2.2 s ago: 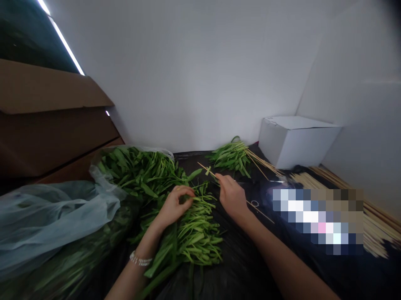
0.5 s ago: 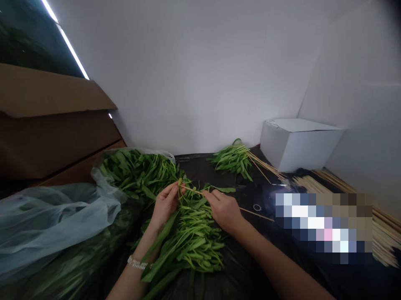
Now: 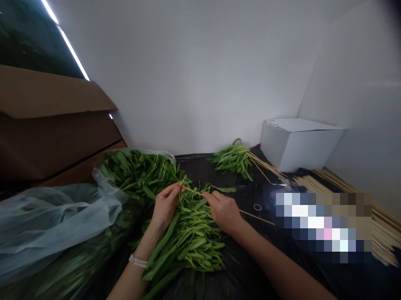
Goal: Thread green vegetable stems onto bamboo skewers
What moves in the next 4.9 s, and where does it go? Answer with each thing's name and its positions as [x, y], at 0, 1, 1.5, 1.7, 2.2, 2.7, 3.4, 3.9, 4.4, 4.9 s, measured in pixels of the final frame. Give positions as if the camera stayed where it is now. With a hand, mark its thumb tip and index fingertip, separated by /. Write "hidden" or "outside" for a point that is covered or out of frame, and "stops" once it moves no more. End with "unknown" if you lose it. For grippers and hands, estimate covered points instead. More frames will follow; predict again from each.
bamboo skewer: [227, 205] [228, 208] [232, 196] [238, 181] [234, 192] [228, 204] stops
leafy green vegetable stem: [175, 213] [179, 213] [189, 203] [211, 158] [197, 175] hidden hidden hidden hidden hidden
leafy green vegetable stem: hidden hidden hidden hidden [193, 208] [177, 192] [180, 191] [180, 192] [180, 191] [183, 190]
left hand: [180, 188]/[180, 183] [185, 190]/[185, 189] [185, 190]/[187, 187] [189, 193]/[191, 192] [200, 204]/[198, 204] [177, 185]/[180, 185] [182, 188]/[184, 184] [182, 188]/[183, 183] [181, 189]/[182, 184] [185, 190]/[184, 186]
right hand: [211, 202]/[202, 194] [211, 203]/[202, 196] [221, 189]/[213, 181] [235, 179]/[229, 167] [224, 186]/[216, 177] [209, 201]/[201, 196] stops

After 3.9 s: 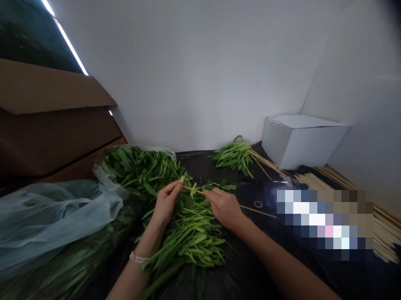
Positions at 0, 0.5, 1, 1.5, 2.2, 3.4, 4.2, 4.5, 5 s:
bamboo skewer: [229, 202] [230, 201] [229, 202] [229, 203] [230, 207] [235, 190] [235, 194] [231, 197] [231, 199]
leafy green vegetable stem: [180, 188] [181, 188] [183, 186] [184, 189] [191, 193] [204, 172] [199, 179] hidden hidden
leafy green vegetable stem: hidden hidden hidden hidden hidden [198, 214] [186, 191] [176, 186] [174, 185]
left hand: [183, 184]/[184, 180] [182, 186]/[183, 181] [185, 186]/[184, 182] [186, 189]/[185, 188] [192, 193]/[190, 192] [205, 213]/[203, 213] [189, 189]/[187, 183] [178, 182]/[177, 174] [172, 181]/[171, 173]
right hand: [212, 197]/[203, 192] [211, 197]/[203, 192] [211, 197]/[203, 193] [211, 199]/[203, 194] [210, 200]/[202, 195] [226, 185]/[216, 172] [219, 187]/[211, 179] [215, 192]/[206, 187] [215, 197]/[206, 192]

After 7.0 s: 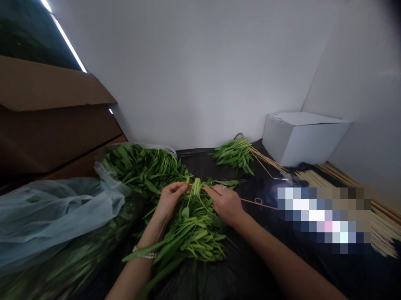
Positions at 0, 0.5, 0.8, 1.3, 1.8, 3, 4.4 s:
bamboo skewer: [232, 197] [232, 196] [232, 196] [231, 204] [222, 185] [247, 174] [255, 162]
leafy green vegetable stem: [187, 187] [190, 188] [191, 188] [197, 191] [183, 181] hidden hidden
left hand: [189, 186]/[188, 186] [192, 188]/[191, 190] [196, 190]/[194, 189] [201, 196]/[200, 191] [188, 183]/[184, 176] [195, 192]/[195, 182] [195, 190]/[197, 188]
right hand: [214, 193]/[204, 187] [213, 193]/[204, 188] [210, 194]/[203, 187] [204, 194]/[203, 195] [212, 187]/[214, 187] [246, 178]/[240, 170] [239, 155]/[235, 151]

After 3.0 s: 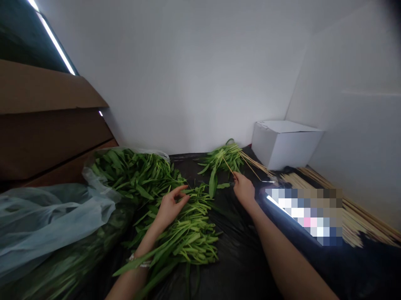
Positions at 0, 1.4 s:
bamboo skewer: [237, 178] [245, 166]
right hand: [237, 181]/[232, 174] [230, 160]/[226, 156]

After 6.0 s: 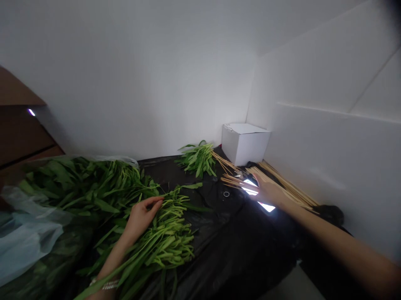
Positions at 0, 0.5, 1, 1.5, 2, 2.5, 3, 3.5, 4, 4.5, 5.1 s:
bamboo skewer: hidden hidden hidden hidden [193, 188] [184, 197] [199, 188] [198, 177] [190, 180] [186, 181] [194, 192]
bunch of bamboo skewers: [254, 187] [235, 176] [204, 177] [204, 180] stops
leafy green vegetable stem: hidden hidden hidden [159, 204] [156, 204] [136, 204] [142, 197] [151, 196] [149, 198] [146, 202] [145, 201]
left hand: [163, 202]/[164, 199] [163, 201]/[164, 199] [163, 201]/[164, 200] [163, 202]/[164, 201] [162, 204]/[163, 199] [135, 193]/[136, 190] [143, 193]/[140, 187] [153, 194]/[150, 189] [151, 194]/[148, 192] [144, 193]/[146, 189] [146, 194]/[147, 191]
right hand: [252, 193]/[253, 174] [229, 181]/[231, 177] [196, 182]/[205, 176] [197, 182]/[195, 172] [185, 189]/[182, 174] [175, 196]/[180, 177] [189, 190]/[190, 186] [194, 179]/[193, 175] [191, 180]/[185, 177] [186, 182]/[181, 173] [182, 194]/[178, 188]

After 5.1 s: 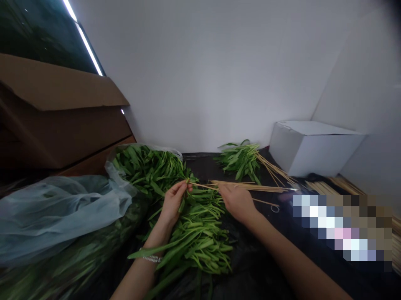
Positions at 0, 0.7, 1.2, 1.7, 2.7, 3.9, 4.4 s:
bamboo skewer: [235, 194] [235, 202] [235, 203] [235, 203] [235, 205] [245, 192] [236, 201]
leafy green vegetable stem: [187, 192] [189, 193] [190, 194] [190, 193] [194, 196] [217, 186] [206, 197]
leafy green vegetable stem: hidden hidden hidden hidden hidden [195, 213] [185, 194]
left hand: [189, 185]/[189, 182] [189, 186]/[189, 182] [190, 187]/[188, 182] [191, 187]/[188, 182] [193, 190]/[191, 186] [201, 213]/[200, 213] [189, 185]/[188, 183]
right hand: [221, 193]/[217, 185] [220, 199]/[210, 189] [219, 200]/[210, 190] [219, 200]/[209, 190] [218, 202]/[209, 194] [231, 185]/[222, 176] [221, 197]/[211, 188]

